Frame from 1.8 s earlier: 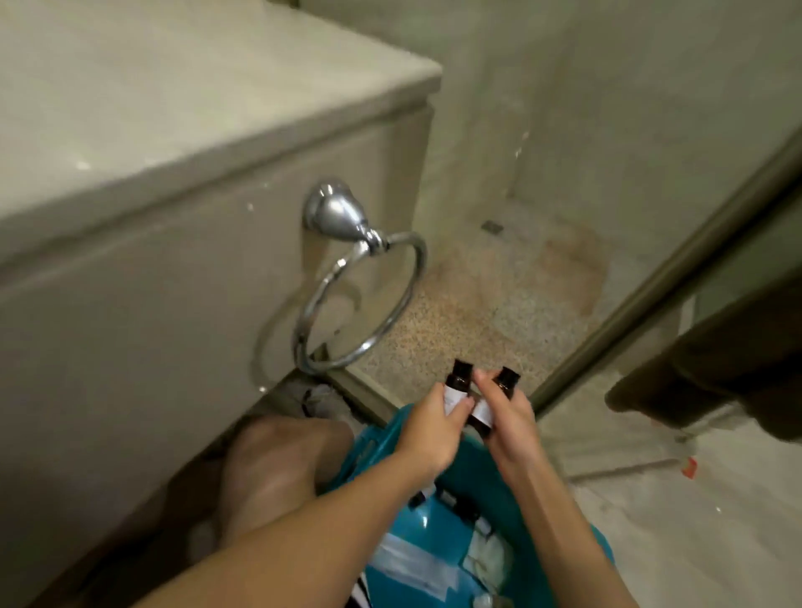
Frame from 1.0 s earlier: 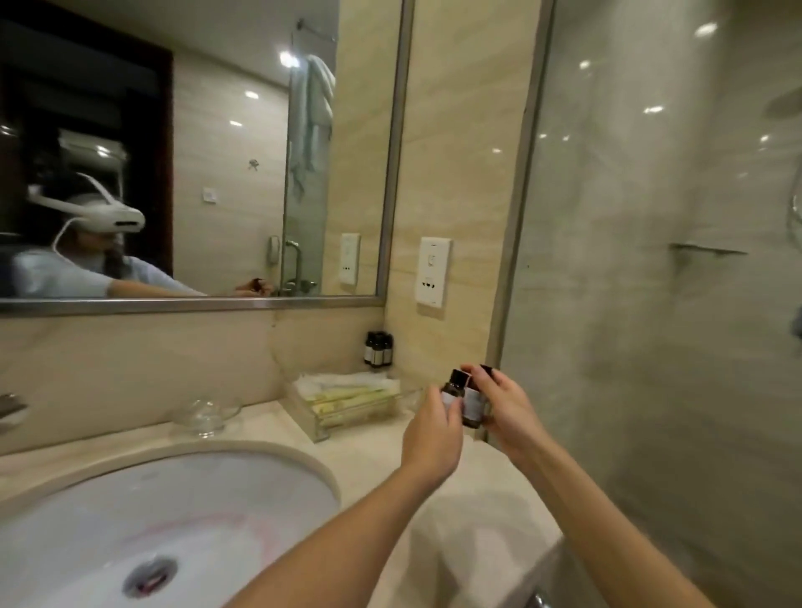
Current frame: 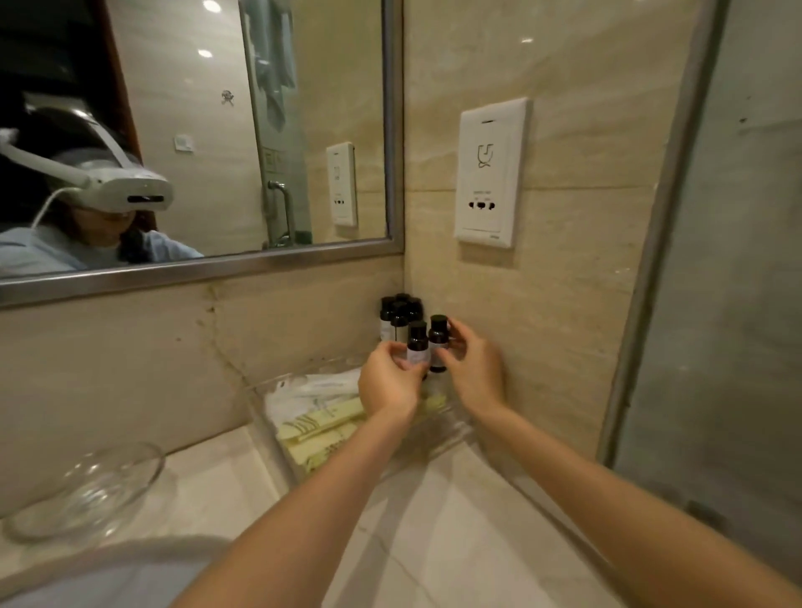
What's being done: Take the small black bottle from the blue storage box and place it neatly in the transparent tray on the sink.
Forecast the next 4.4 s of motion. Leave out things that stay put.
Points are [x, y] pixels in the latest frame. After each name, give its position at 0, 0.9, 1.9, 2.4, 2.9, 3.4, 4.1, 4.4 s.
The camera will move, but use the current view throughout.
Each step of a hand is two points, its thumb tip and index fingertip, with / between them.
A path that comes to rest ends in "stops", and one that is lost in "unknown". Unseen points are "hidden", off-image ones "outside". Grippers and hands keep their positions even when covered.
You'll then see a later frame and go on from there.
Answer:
small black bottle with white label: [417, 346] [410, 330] [413, 338] stops
small black bottle with white label: [439, 343] [427, 327] stops
left hand: [424, 357]/[408, 350] [412, 341]/[400, 342] [535, 521]/[544, 512] outside unknown
right hand: [435, 347]/[445, 316] [428, 356]/[422, 339] [546, 461]/[529, 437] outside unknown

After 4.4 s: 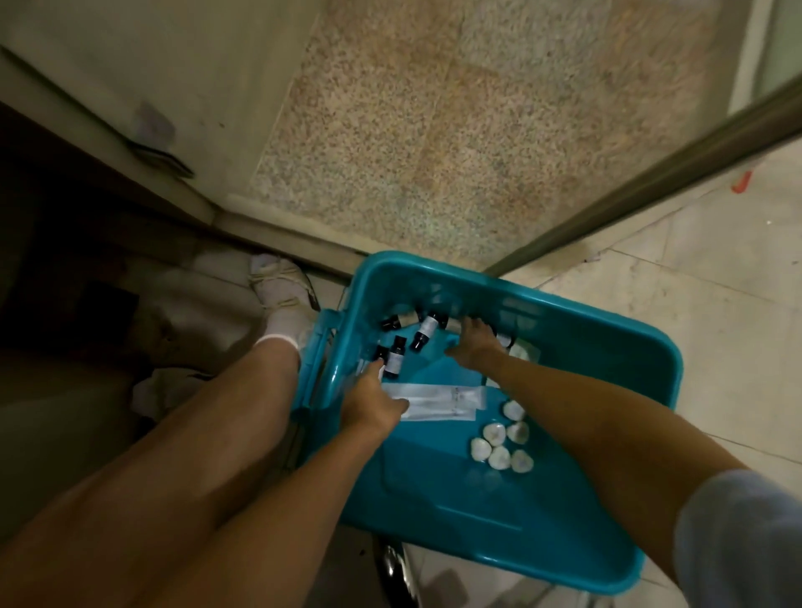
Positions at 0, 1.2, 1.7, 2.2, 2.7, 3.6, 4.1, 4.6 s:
small black bottle with beige label: [452, 325] [405, 387] [386, 382] [388, 378] [391, 352] hidden hidden hidden
small black bottle with white label: [425, 331] [425, 331] [422, 332] [430, 341] [436, 356] hidden hidden hidden
left hand: [406, 398]/[378, 358] [406, 388]/[397, 380] [390, 393]/[374, 391] [394, 391]/[381, 382] [408, 369]/[396, 355] unknown
right hand: [448, 348]/[464, 319] [416, 393]/[392, 382] [433, 356]/[413, 330] [436, 361]/[423, 355] [443, 349]/[448, 329] unknown

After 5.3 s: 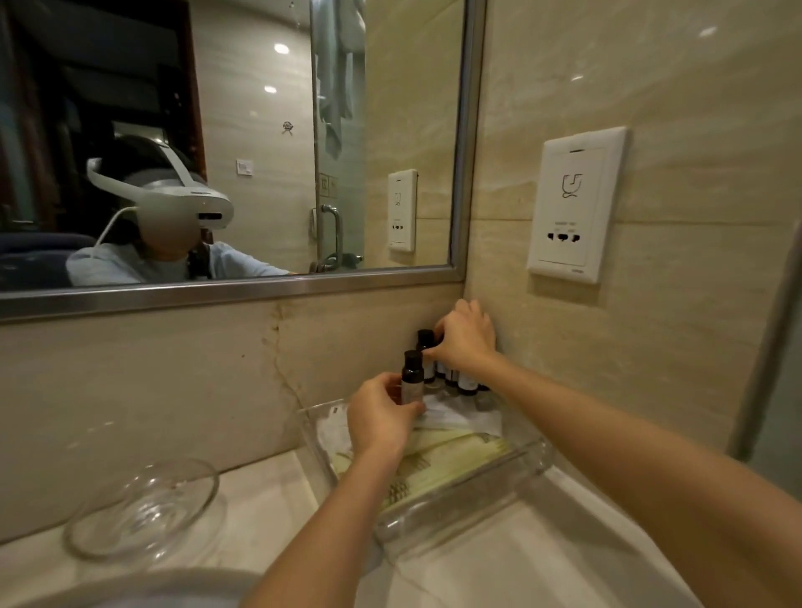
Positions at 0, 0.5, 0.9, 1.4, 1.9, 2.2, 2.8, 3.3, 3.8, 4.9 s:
small black bottle with beige label: [412, 380] [419, 373] [446, 366] stops
left hand: [426, 398]/[411, 381] [424, 395]/[411, 377] [445, 401]/[444, 378] [443, 406]/[433, 359] [441, 400]/[419, 366] [527, 461]/[514, 426] unknown
right hand: [417, 352]/[439, 336] [411, 352]/[416, 324] [442, 355]/[431, 332] [459, 347]/[461, 337] [480, 382]/[474, 377] [637, 472]/[632, 453] unknown

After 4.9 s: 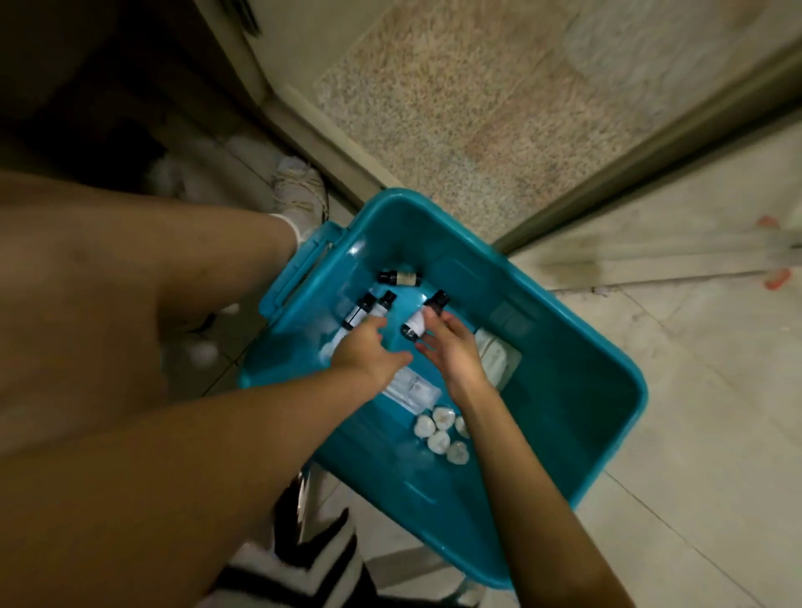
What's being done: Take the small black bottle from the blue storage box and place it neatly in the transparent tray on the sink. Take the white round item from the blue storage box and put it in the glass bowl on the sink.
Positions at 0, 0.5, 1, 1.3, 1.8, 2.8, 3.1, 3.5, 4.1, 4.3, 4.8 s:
left hand: [410, 351]/[385, 317] [739, 37]/outside unknown

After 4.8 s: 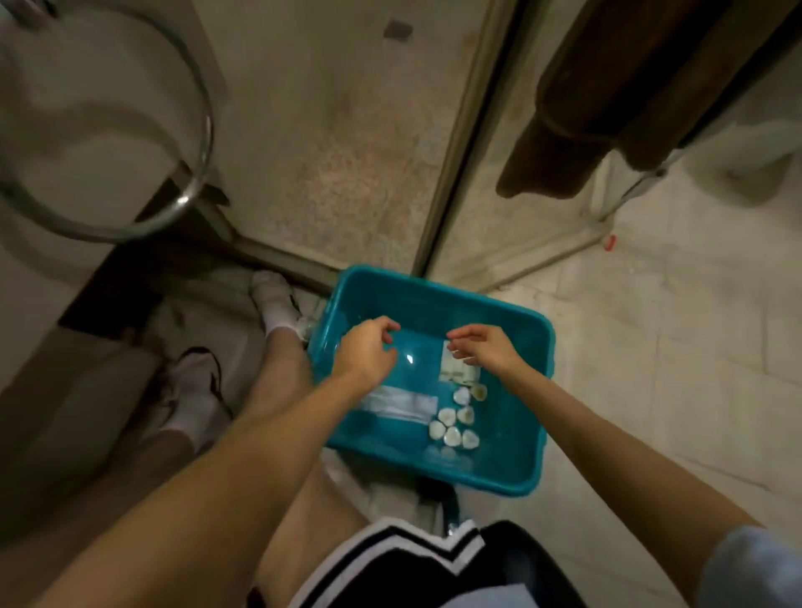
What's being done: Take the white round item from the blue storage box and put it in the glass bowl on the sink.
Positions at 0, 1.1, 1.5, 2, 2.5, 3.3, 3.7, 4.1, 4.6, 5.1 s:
white round wrapped soap: [447, 416] [436, 410] [398, 394] [405, 399] [407, 384] [264, 211] hidden hidden hidden hidden
white round wrapped soap: [461, 395] [461, 395] [461, 395] [461, 395] [445, 377] [349, 209] hidden hidden hidden hidden
left hand: [392, 349]/[398, 331] [412, 415]/[400, 398] [405, 397]/[398, 393] [409, 401]/[401, 399] [409, 385]/[401, 384] [272, 216]/[260, 201] unknown
right hand: [456, 346]/[450, 340] [433, 412]/[442, 409] [405, 392]/[400, 396] [455, 396]/[467, 400] [436, 375]/[444, 379] [345, 215]/[340, 195] unknown

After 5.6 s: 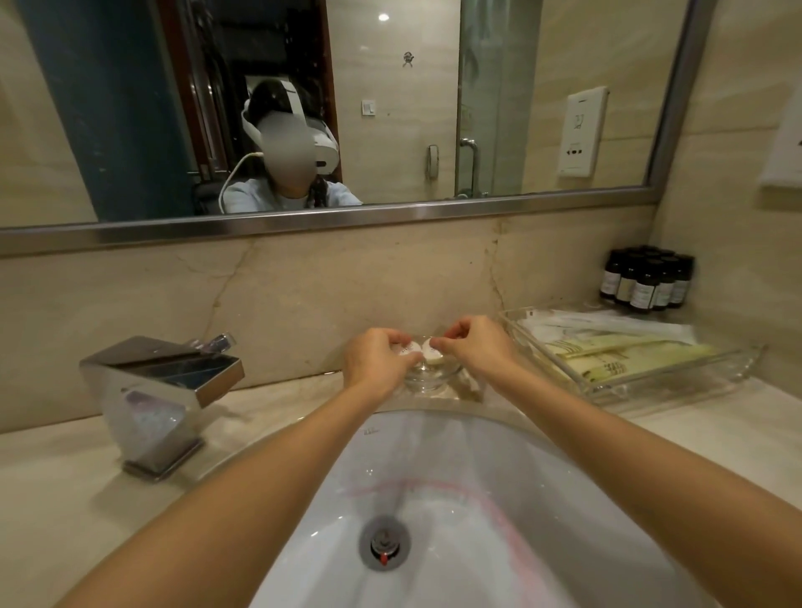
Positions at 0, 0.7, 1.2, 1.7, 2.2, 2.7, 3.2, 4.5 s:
left hand: [420, 351]/[408, 337] [417, 357]/[409, 326] [674, 556]/[687, 539] unknown
right hand: [429, 340]/[444, 343] [456, 329]/[458, 331] [682, 455]/[700, 471] unknown

